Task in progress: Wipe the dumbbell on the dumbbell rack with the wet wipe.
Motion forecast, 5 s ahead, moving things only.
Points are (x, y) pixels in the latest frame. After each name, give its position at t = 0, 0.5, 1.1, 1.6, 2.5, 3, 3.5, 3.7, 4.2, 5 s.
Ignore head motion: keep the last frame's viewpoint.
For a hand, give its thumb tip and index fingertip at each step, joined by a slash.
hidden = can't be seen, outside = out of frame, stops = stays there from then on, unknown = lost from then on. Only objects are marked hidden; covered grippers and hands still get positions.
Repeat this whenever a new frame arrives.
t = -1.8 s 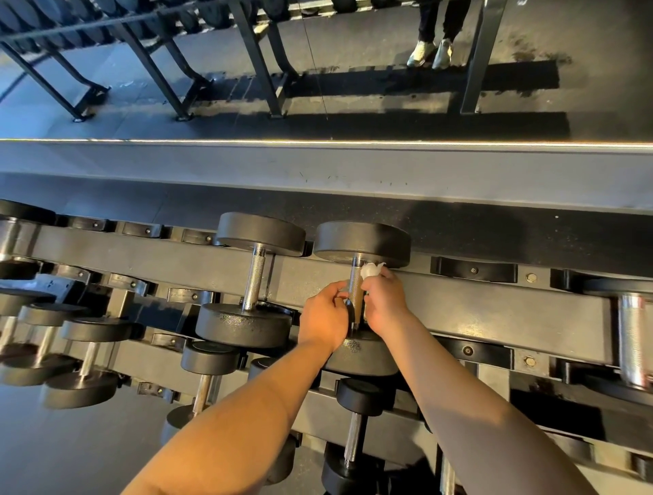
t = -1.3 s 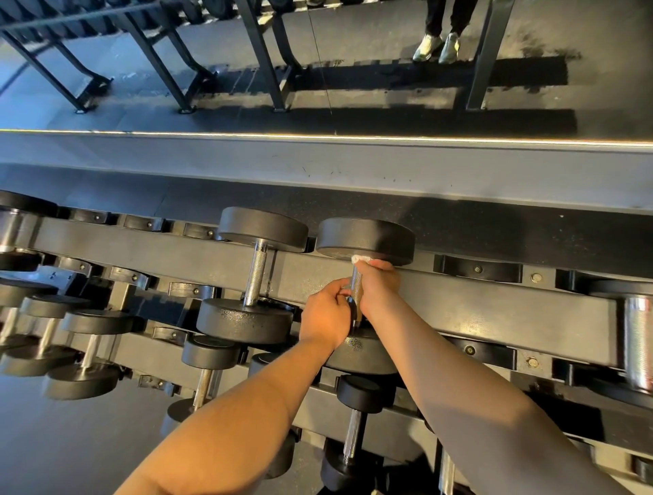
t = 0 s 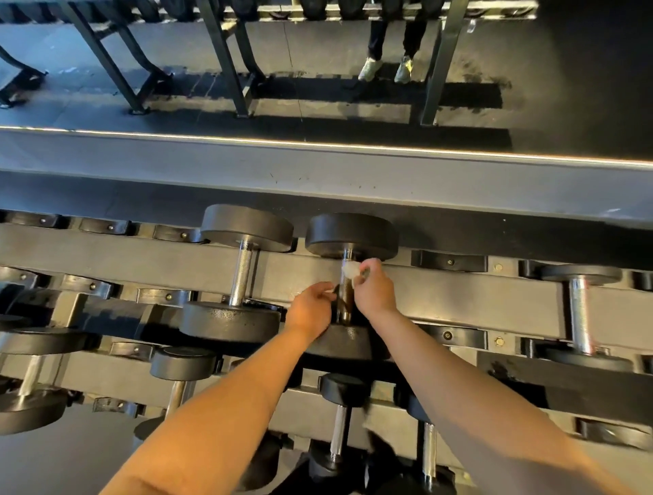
white wet wipe: (352, 269) (352, 300) (348, 300) (352, 298) (349, 278) (349, 256) (329, 268) (330, 280) (335, 280) (344, 281)
left hand: (326, 302)/(334, 291) (329, 297)/(342, 286) (327, 291)/(339, 279) (328, 289)/(342, 280) (336, 286)/(338, 274) (349, 257)/(350, 255) (334, 275)/(342, 270) (338, 288)/(346, 283) (332, 313)/(342, 310) (344, 301)/(343, 276)
right hand: (359, 279)/(359, 269) (351, 308)/(350, 312) (339, 307)/(352, 308) (346, 311)/(355, 312) (340, 297)/(338, 302) (351, 291)/(343, 287) (347, 294)/(343, 283) (352, 295)/(342, 288) (359, 294)/(346, 292) (356, 283)/(355, 273)

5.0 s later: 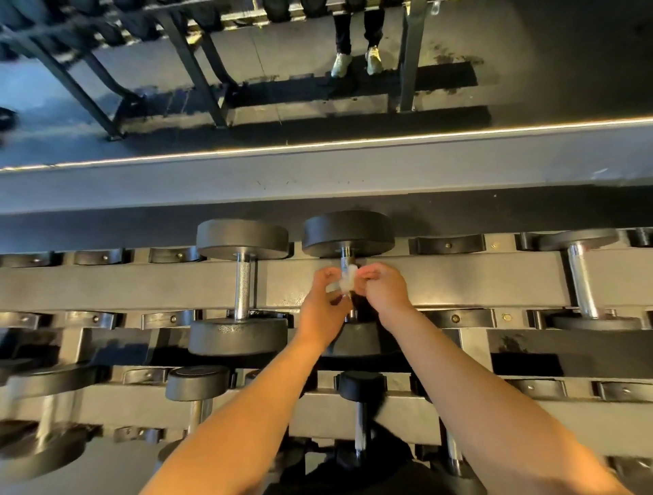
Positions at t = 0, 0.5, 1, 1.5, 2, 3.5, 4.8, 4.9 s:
white wet wipe: (346, 280) (355, 263) (357, 266) (359, 298) (359, 306) (347, 398) (348, 415) (355, 412)
left hand: (348, 300)/(344, 275) (338, 292)/(359, 282) (333, 293)/(349, 285) (332, 292)/(351, 284) (331, 292)/(349, 284) (341, 414)/(341, 380) (340, 417)/(342, 413) (347, 411)/(349, 409)
right hand: (358, 280)/(355, 271) (353, 263)/(355, 258) (363, 271)/(357, 259) (359, 309)/(352, 306) (358, 313)/(362, 311) (359, 397)/(350, 393) (375, 441)/(370, 432) (373, 437)/(369, 427)

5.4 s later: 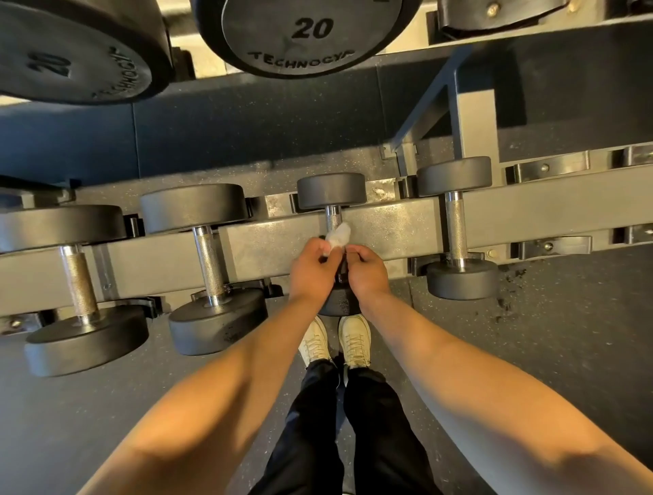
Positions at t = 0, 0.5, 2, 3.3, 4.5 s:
white wet wipe: (338, 237) (336, 218) (329, 252) (342, 214) hidden
left hand: (338, 248)/(331, 255) (331, 217)/(331, 234) (329, 253)/(334, 247) (339, 265)/(331, 228) (326, 264)/(324, 231)
right hand: (353, 251)/(342, 248) (358, 246)/(342, 249) (362, 257)/(352, 254) (346, 214)/(343, 208) (346, 276)/(331, 280)

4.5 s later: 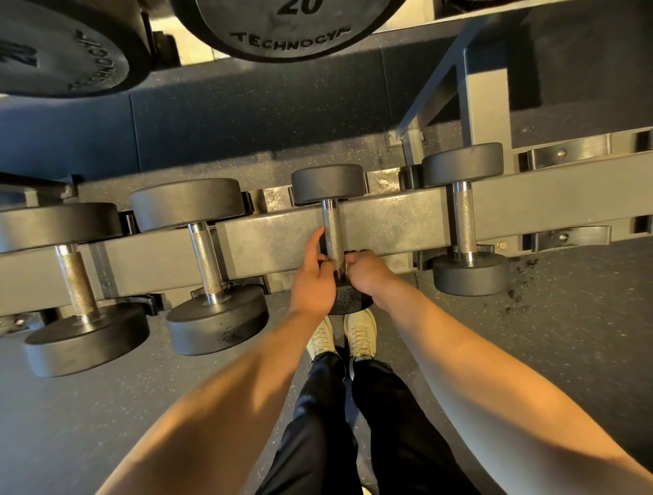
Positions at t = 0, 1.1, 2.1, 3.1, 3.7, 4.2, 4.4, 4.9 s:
white wet wipe: hidden (321, 270) hidden (337, 279) (346, 286) hidden hidden hidden
left hand: (326, 259)/(323, 225) (314, 282)/(309, 268) (331, 268)/(334, 251) (319, 282)/(336, 273) (333, 301)/(339, 273) (362, 319)/(367, 282) (364, 319)/(367, 282) (304, 301)/(310, 291)
right hand: (348, 271)/(333, 275) (322, 278)/(318, 278) (370, 273)/(363, 256) (373, 290)/(356, 270) (370, 281)/(355, 275) (377, 278)/(360, 274) (381, 276)/(362, 276) (383, 290)/(365, 270)

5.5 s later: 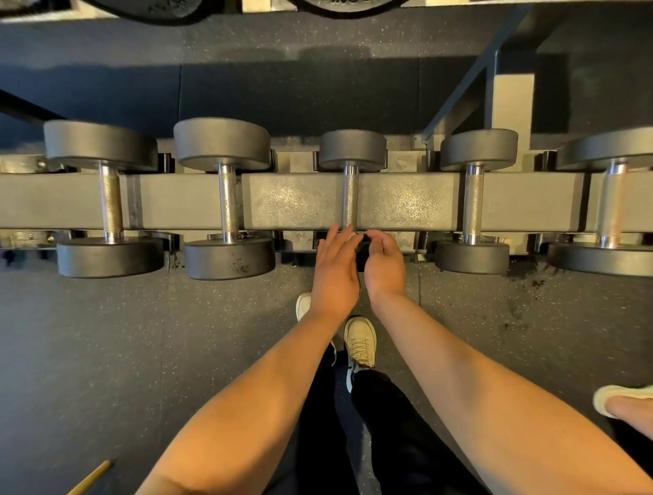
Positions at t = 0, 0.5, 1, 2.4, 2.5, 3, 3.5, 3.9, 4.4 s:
white wet wipe: hidden (327, 227) (217, 140) hidden hidden outside outside outside outside
left hand: (350, 258)/(357, 234) (313, 234)/(328, 217) (210, 151)/(209, 120) outside outside outside outside outside outside
right hand: (377, 241)/(366, 233) (353, 220)/(345, 214) (233, 130)/(227, 115) outside outside outside outside outside outside

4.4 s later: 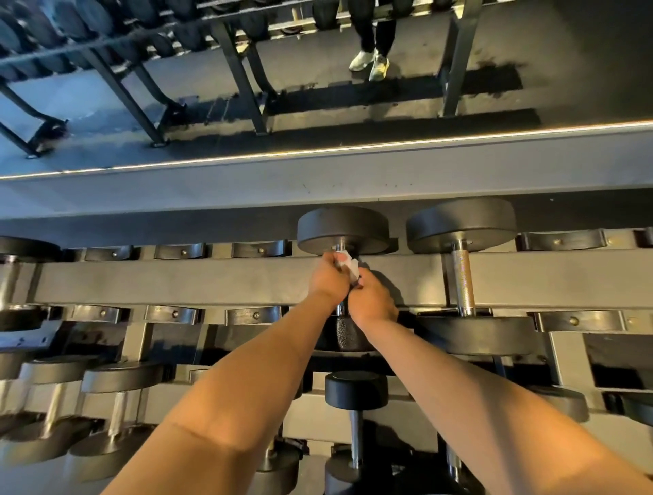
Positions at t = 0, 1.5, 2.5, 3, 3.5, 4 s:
white wet wipe: (349, 266) (341, 286) (338, 283) (336, 282) (342, 289) (344, 269)
left hand: (345, 269)/(344, 264) (330, 283)/(330, 288) (334, 298)/(331, 308) (327, 287)/(332, 289) (332, 295)/(337, 308) (331, 276)/(331, 265)
right hand: (359, 284)/(348, 276) (360, 284)/(357, 266) (359, 283)/(354, 269) (363, 286)/(352, 274) (359, 284)/(350, 277) (354, 262)/(353, 258)

